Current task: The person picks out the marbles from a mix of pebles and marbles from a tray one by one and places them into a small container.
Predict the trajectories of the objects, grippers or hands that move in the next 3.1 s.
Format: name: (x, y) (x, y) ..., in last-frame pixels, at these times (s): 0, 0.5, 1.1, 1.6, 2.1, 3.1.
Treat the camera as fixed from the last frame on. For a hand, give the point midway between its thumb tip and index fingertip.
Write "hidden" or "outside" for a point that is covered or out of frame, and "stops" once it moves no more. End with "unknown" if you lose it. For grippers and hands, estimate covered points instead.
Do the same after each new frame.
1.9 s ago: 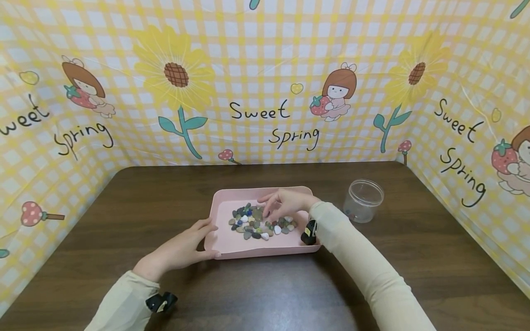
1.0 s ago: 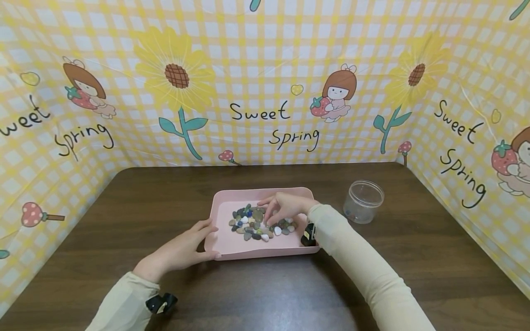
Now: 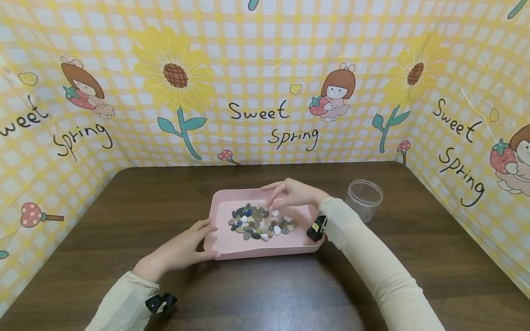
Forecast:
pale glass marble: (268, 209) (273, 205) (279, 203) (284, 201) (291, 198) (310, 193)

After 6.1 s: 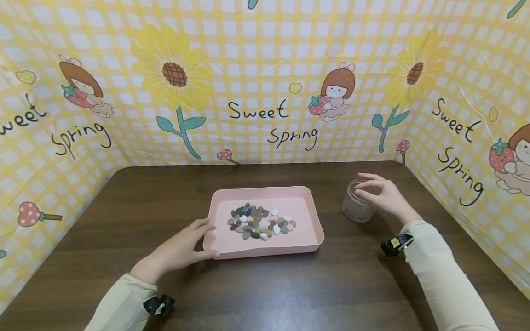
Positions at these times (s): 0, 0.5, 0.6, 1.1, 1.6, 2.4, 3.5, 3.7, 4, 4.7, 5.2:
right hand: (345, 191) (345, 192) (346, 191) (339, 183) (319, 181) (287, 183) (264, 196) (262, 198) (261, 203) (263, 216) (264, 222)

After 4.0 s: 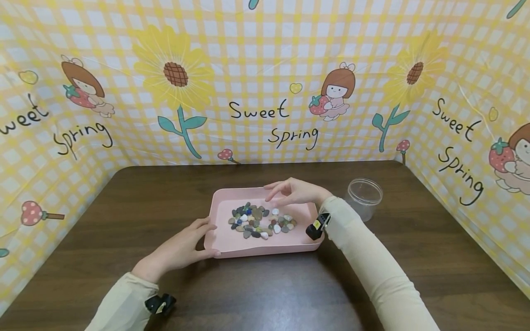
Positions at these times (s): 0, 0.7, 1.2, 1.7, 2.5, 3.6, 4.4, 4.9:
dark red marble: (273, 222) (273, 222) (273, 222) (272, 222) (271, 218) (276, 201) (285, 196) (293, 191)
right hand: (262, 203) (263, 215) (264, 221) (264, 222) (263, 218) (268, 201) (276, 195) (285, 191)

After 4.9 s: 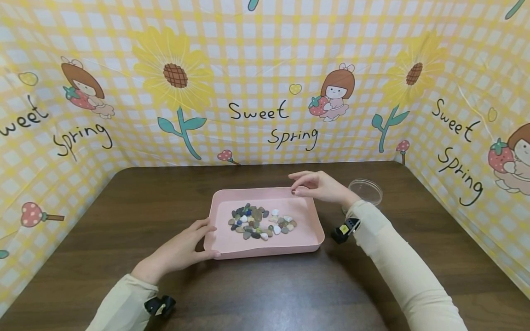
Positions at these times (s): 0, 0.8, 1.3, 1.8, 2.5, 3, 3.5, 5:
dark red marble: (293, 192) (311, 187) (326, 185) (341, 183) (354, 185) (360, 186) hidden hidden
right hand: (285, 191) (301, 187) (317, 183) (331, 181) (346, 184) (350, 186) (346, 190) (321, 180)

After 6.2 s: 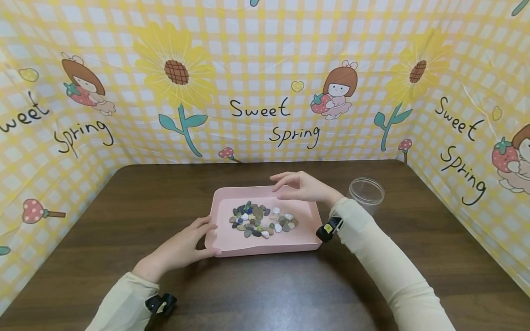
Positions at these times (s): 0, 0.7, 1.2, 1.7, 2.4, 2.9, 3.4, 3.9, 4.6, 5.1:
gray-green glass marble: (272, 225) (272, 225) (272, 225) (272, 225) (271, 225) (269, 219) (270, 213) (273, 207) (279, 205) (285, 203)
right hand: (267, 193) (261, 208) (262, 218) (263, 223) (262, 224) (262, 217) (262, 211) (265, 206) (271, 205) (277, 202)

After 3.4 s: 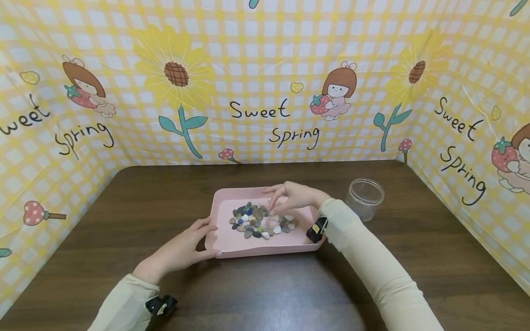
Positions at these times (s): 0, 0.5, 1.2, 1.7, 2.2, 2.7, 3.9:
gray-green glass marble: (270, 213) (273, 208) (279, 206) (285, 204) (293, 201) (302, 198) (325, 193)
right hand: (262, 212) (265, 207) (271, 205) (277, 203) (284, 201) (294, 197) (316, 192)

